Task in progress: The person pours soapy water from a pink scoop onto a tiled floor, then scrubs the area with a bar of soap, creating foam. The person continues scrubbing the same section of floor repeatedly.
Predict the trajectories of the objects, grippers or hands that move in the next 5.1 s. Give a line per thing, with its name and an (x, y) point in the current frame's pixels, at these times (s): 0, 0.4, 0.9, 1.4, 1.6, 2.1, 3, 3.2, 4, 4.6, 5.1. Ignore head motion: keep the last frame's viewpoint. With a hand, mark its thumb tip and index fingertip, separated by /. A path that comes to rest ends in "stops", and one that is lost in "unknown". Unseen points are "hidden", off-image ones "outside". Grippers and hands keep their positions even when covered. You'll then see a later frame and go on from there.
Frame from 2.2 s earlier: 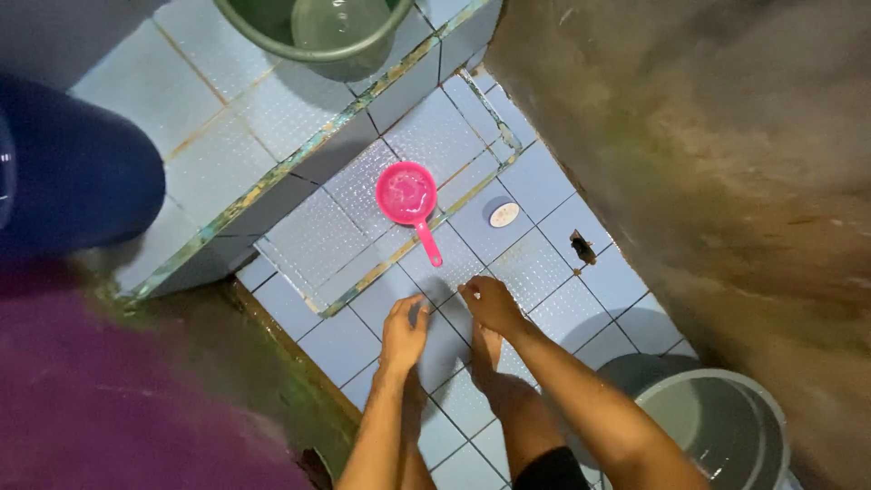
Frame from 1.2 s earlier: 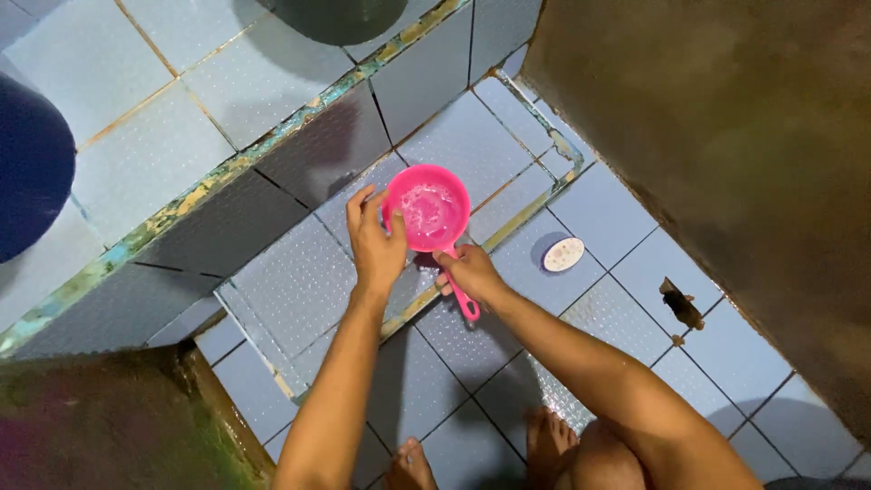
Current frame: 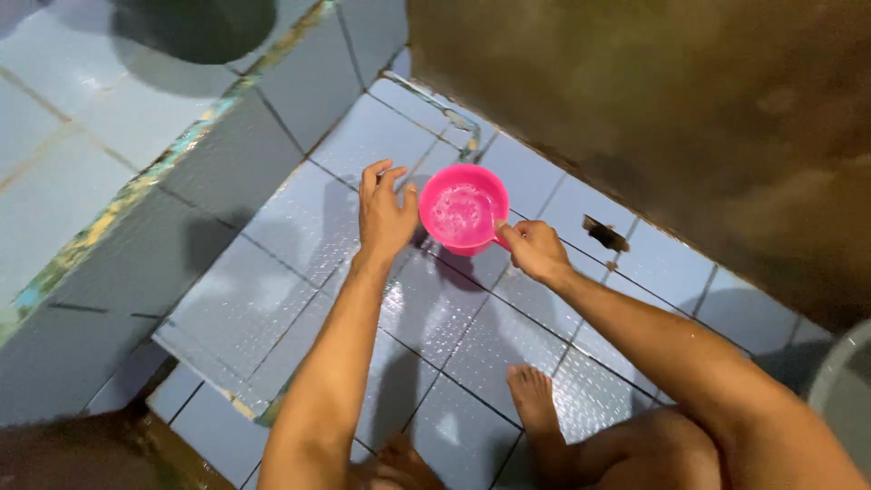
pink plastic water scoop: (465, 212) (533, 236) (585, 248) (597, 263) stops
left hand: (412, 191)/(405, 174) (497, 206)/(495, 194) (562, 222)/(567, 213) (639, 251)/(644, 244) (643, 241)/(650, 235) (748, 283)/(754, 275) (858, 332)/(866, 325) (834, 330)/(835, 323) (808, 324)/(812, 325) (827, 332)/(828, 336) (802, 309)/(790, 324)
right hand: (498, 228)/(507, 254) (566, 253)/(559, 280) (605, 279)/(583, 299) (631, 290)/(613, 309) (667, 287)/(656, 299) (839, 318)/(832, 322) (795, 418)/(789, 424) (824, 400)/(805, 402) (854, 324)/(847, 329) (846, 349)/(861, 341) (850, 317)/(836, 330)

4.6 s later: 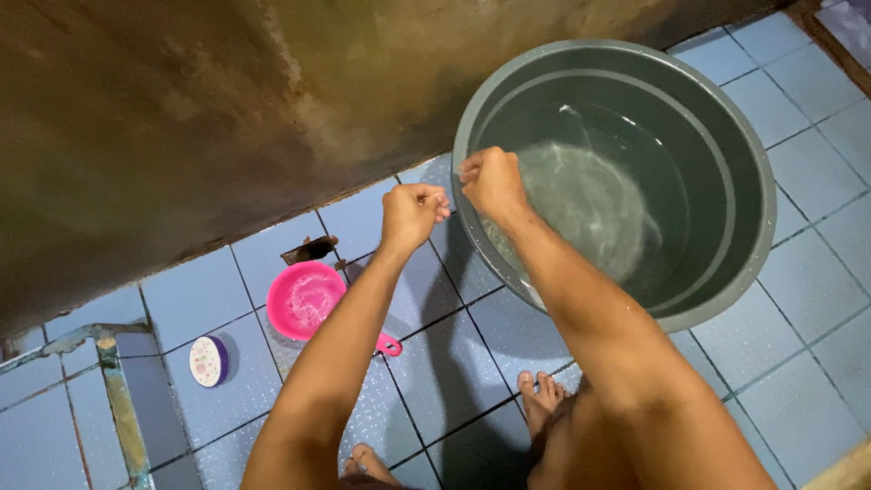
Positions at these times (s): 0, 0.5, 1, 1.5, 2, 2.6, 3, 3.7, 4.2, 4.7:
pink plastic water scoop: (310, 304) (310, 304) (310, 304) (310, 304) (318, 301) (334, 295) (329, 278) (281, 307) (257, 322) (280, 283)
white and purple oval scrub brush: (207, 361) (207, 361) (207, 361) (207, 361) (209, 351) (236, 335) (206, 345) (178, 379) (170, 387) (181, 374)
left hand: (440, 196)/(445, 194) (408, 203)/(418, 219) (338, 252)/(342, 261) (268, 302)/(274, 300) (225, 355)/(188, 343) (248, 345)/(207, 327) (223, 360)/(166, 336) (197, 387)/(141, 377) (192, 392)/(133, 385) (199, 384)/(143, 369)
right hand: (467, 184)/(466, 169) (437, 170)/(442, 188) (384, 226)/(384, 219) (347, 291)/(353, 279) (337, 308)/(361, 318) (355, 297)/(376, 302) (347, 271)/(372, 261) (298, 298)/(326, 284) (275, 311)/(307, 300) (301, 278)/(332, 268)

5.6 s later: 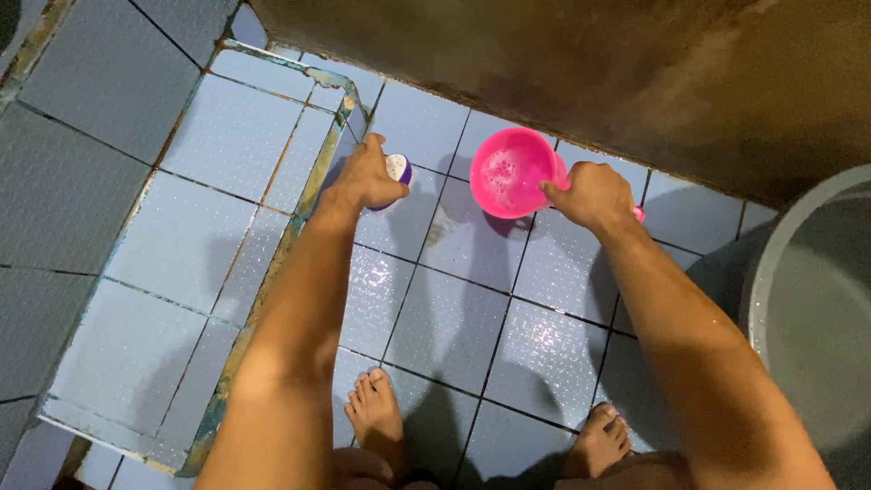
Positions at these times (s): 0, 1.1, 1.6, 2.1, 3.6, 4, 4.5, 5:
pink plastic water scoop: (519, 176) (566, 159) (634, 193) (631, 205) stops
white and purple oval scrub brush: (392, 173) (402, 173) (445, 187) (495, 198) (448, 197) (449, 175) (421, 260) (445, 169)
left hand: (407, 192)/(379, 143) (415, 193)/(389, 144) (456, 207)/(436, 158) (495, 219)/(495, 170) (438, 206)/(445, 192) (441, 187)/(445, 173) (410, 266)/(412, 253) (435, 180)/(439, 169)
right hand: (543, 186)/(567, 196) (592, 174)/(598, 202) (651, 223)/(636, 241) (620, 230)/(659, 233) (443, 215)/(451, 206) (440, 193)/(453, 188) (413, 278)/(421, 267) (438, 192)/(447, 181)

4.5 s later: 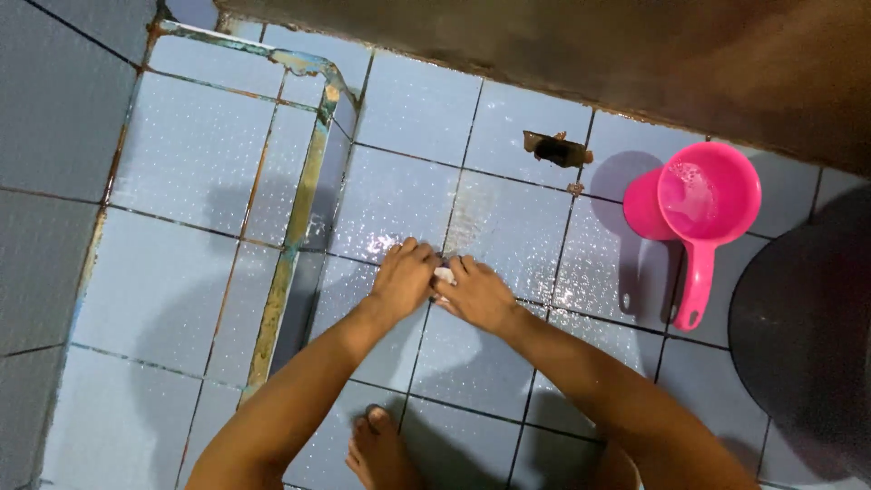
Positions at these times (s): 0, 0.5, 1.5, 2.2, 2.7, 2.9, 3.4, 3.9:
white and purple oval scrub brush: (444, 278) (462, 165) (467, 172) (441, 275) (456, 160) (450, 219) (467, 226) (451, 209)
left hand: (431, 286)/(432, 269) (451, 180)/(454, 165) (469, 186)/(466, 160) (448, 291)/(439, 261) (457, 176)/(458, 148) (453, 232)/(445, 206) (472, 242)/(464, 215) (454, 221)/(450, 198)
right hand: (437, 302)/(445, 287) (454, 192)/(464, 178) (474, 192)/(474, 156) (443, 289)/(445, 253) (461, 184)/(469, 144) (455, 232)/(457, 201) (472, 237)/(472, 214) (458, 223)/(460, 188)

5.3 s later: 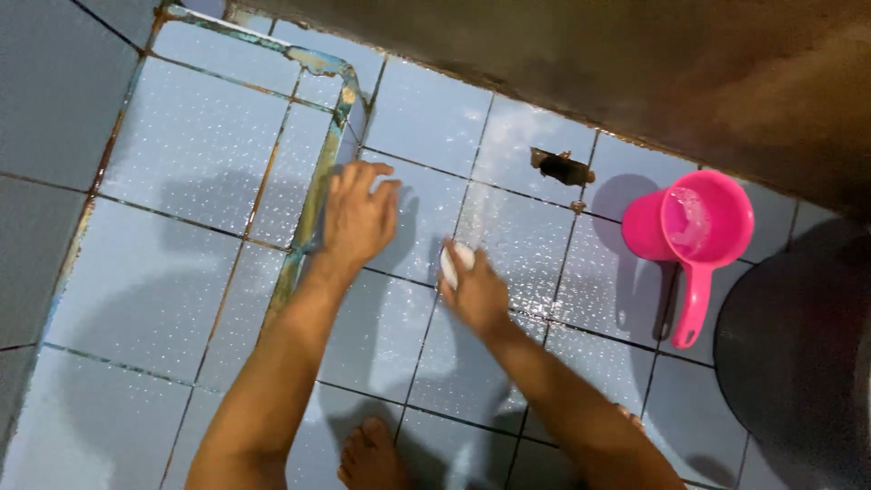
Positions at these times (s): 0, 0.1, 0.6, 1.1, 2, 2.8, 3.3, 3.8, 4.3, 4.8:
white and purple oval scrub brush: (459, 265) (463, 225) (474, 274) (411, 224) (414, 227) (465, 197) (472, 260) (468, 225) (473, 204) (471, 288)
left hand: (390, 195)/(396, 187) (398, 211)/(403, 204) (397, 225)/(399, 222) (380, 236)/(391, 221) (367, 243)/(379, 228) (406, 243)/(413, 234) (472, 268)/(468, 229) (470, 239)/(464, 199) (470, 219)/(468, 179) (473, 308)/(467, 270)
right hand: (443, 279)/(445, 239) (447, 236)/(455, 204) (459, 288)/(459, 253) (404, 240)/(392, 204) (407, 243)/(398, 205) (455, 215)/(464, 170) (469, 279)/(468, 237) (470, 239)/(473, 200) (477, 216)/(477, 180) (474, 307)/(473, 266)

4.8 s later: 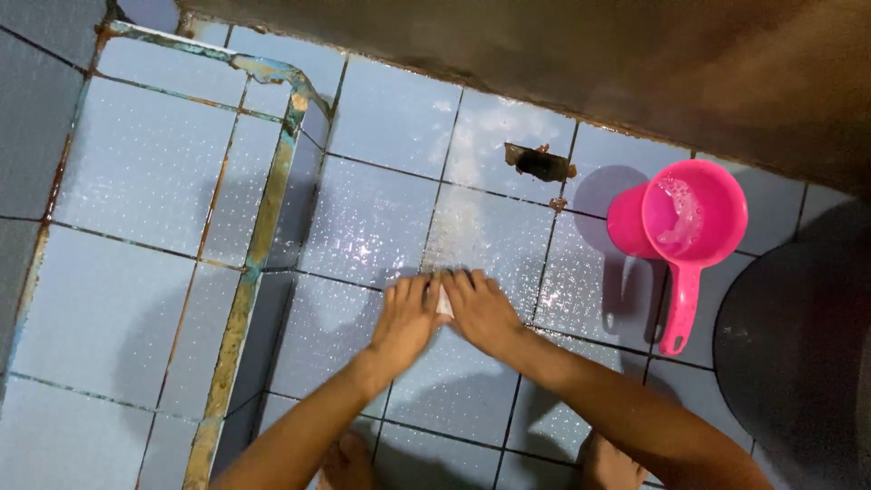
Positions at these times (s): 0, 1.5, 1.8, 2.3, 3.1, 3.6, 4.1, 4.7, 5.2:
white and purple oval scrub brush: (444, 299) (510, 233) (506, 289) (522, 238) (507, 215) (487, 245) (473, 211) (461, 200) (442, 242)
left hand: (447, 320)/(438, 281) (508, 247)/(515, 213) (503, 306)/(505, 268) (516, 254)/(520, 224) (502, 226)/(507, 199) (483, 256)/(486, 224) (469, 218)/(467, 201) (458, 213)/(460, 181) (440, 256)/(440, 219)
right hand: (448, 319)/(445, 275) (511, 247)/(522, 205) (513, 305)/(509, 264) (521, 250)/(533, 214) (503, 226)/(517, 188) (484, 255)/(491, 219) (484, 223)/(481, 185) (465, 217)/(467, 175) (446, 257)/(446, 212)

